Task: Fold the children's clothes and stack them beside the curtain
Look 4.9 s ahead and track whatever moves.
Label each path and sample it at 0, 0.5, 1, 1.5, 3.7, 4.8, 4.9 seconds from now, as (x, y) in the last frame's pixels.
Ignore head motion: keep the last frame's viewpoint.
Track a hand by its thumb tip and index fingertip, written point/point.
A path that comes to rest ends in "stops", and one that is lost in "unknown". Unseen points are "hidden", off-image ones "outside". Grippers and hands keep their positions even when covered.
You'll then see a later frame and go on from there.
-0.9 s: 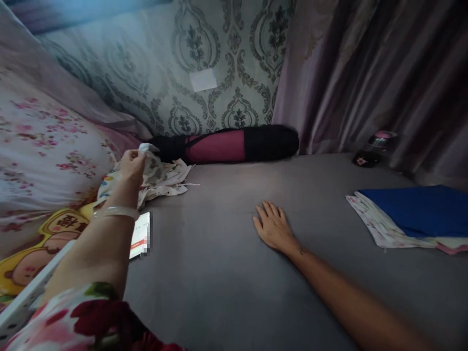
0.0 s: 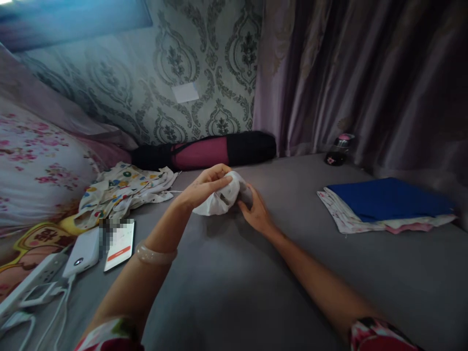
white baby shirt with bear print: (222, 197) (262, 203) (258, 221) (256, 217) (237, 183) (234, 172) (233, 174)
left hand: (233, 177)/(232, 177) (228, 192)/(235, 173) (259, 194)/(258, 196) (243, 189)/(242, 191) unknown
right hand: (242, 200)/(245, 185) (293, 179)/(284, 181) (276, 204)/(269, 197) (266, 190)/(268, 194) (265, 139)/(264, 144) (268, 131)/(263, 137) (269, 133)/(263, 138)

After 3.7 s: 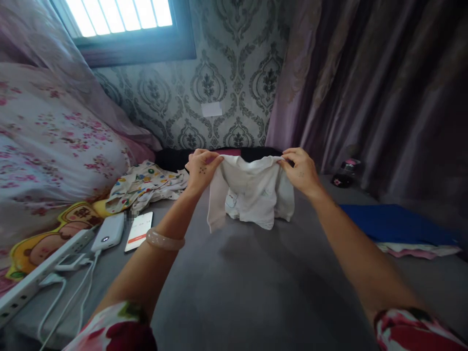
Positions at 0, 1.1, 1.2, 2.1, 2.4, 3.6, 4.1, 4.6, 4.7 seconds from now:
white baby shirt with bear print: (250, 190) (249, 181) (248, 182) (244, 231) (245, 237) (240, 229) (242, 223) stops
right hand: (280, 155)/(278, 160) (283, 150)/(277, 154) (284, 151)/(277, 155) (268, 195)/(268, 198) (265, 200)/(265, 202) (256, 192)/(260, 197) (291, 219)/(294, 222) (310, 212)/(308, 213) (315, 211)/(314, 210)

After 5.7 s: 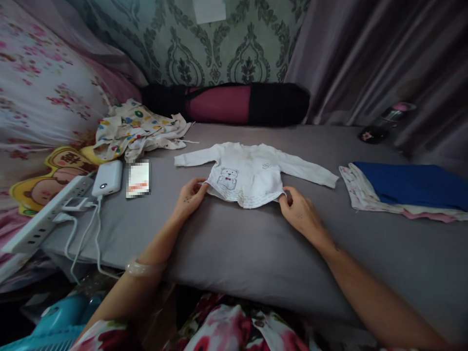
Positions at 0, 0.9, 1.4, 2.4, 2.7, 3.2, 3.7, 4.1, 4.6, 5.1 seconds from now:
left hand: (209, 184)/(208, 182) (203, 193)/(208, 189) (206, 197)/(214, 187) (240, 196)/(237, 204) (264, 197)/(264, 200) (292, 208)/(288, 206) (285, 198)/(279, 204) (261, 189)/(255, 176) (260, 181)/(253, 175) (258, 183)/(251, 171)
right hand: (283, 196)/(282, 190) (293, 204)/(280, 202) (276, 208)/(271, 209) (251, 202)/(244, 205) (288, 173)/(282, 171) (287, 167)/(281, 169) (278, 167)/(273, 170) (254, 165)/(257, 157) (265, 145)/(265, 147) (267, 145)/(267, 145)

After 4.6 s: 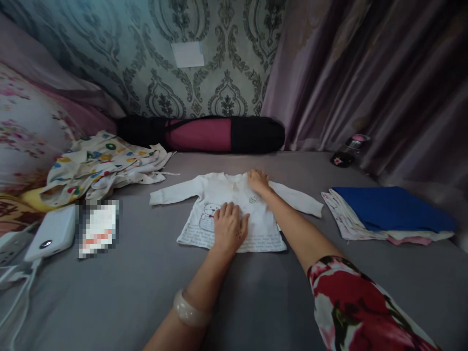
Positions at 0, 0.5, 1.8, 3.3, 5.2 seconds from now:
left hand: (246, 216)/(239, 208) (245, 218)/(236, 203) (195, 206)/(191, 211) (245, 213)/(243, 211) (271, 195)/(260, 176)
right hand: (249, 174)/(249, 175) (250, 174)/(250, 172) (227, 177)/(225, 169) (266, 201)/(258, 199) (295, 167)/(295, 169)

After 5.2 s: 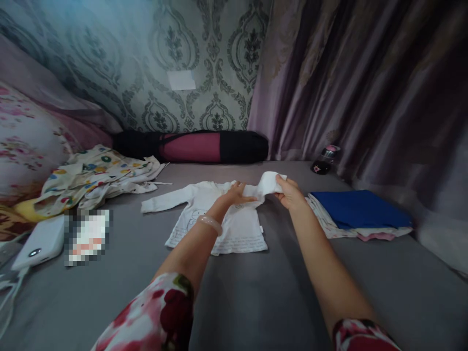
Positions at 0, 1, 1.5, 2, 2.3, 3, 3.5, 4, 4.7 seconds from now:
left hand: (255, 200)/(246, 183) (209, 205)/(216, 192) (213, 207)/(217, 198) (213, 207)/(216, 199) (213, 207)/(216, 199) (213, 208)/(215, 200) (205, 205)/(206, 198) (202, 207)/(202, 197) (216, 209)/(216, 199)
right hand: (273, 174)/(273, 175) (212, 203)/(217, 193) (227, 195)/(235, 187) (232, 193)/(239, 187) (240, 194)/(249, 186) (231, 193)/(232, 185) (219, 190)/(219, 184) (201, 192)/(201, 185) (238, 196)/(237, 189)

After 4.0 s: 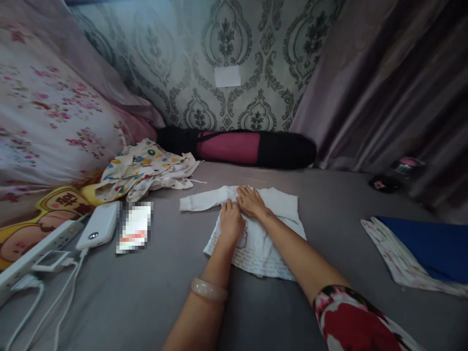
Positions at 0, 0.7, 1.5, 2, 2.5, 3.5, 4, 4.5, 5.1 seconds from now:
left hand: (238, 215)/(238, 203) (255, 219)/(254, 207) (263, 228)/(259, 212) (263, 228)/(259, 212) (246, 212)/(247, 207) (192, 204)/(183, 205) (192, 205)/(183, 206) (194, 181)/(189, 186) (242, 179)/(236, 178)
right hand: (238, 198)/(237, 189) (280, 208)/(277, 199) (298, 224)/(299, 224) (299, 249)/(296, 232) (283, 214)/(283, 208) (244, 205)/(247, 195) (240, 202)/(239, 198) (231, 199)/(232, 193) (243, 194)/(239, 193)

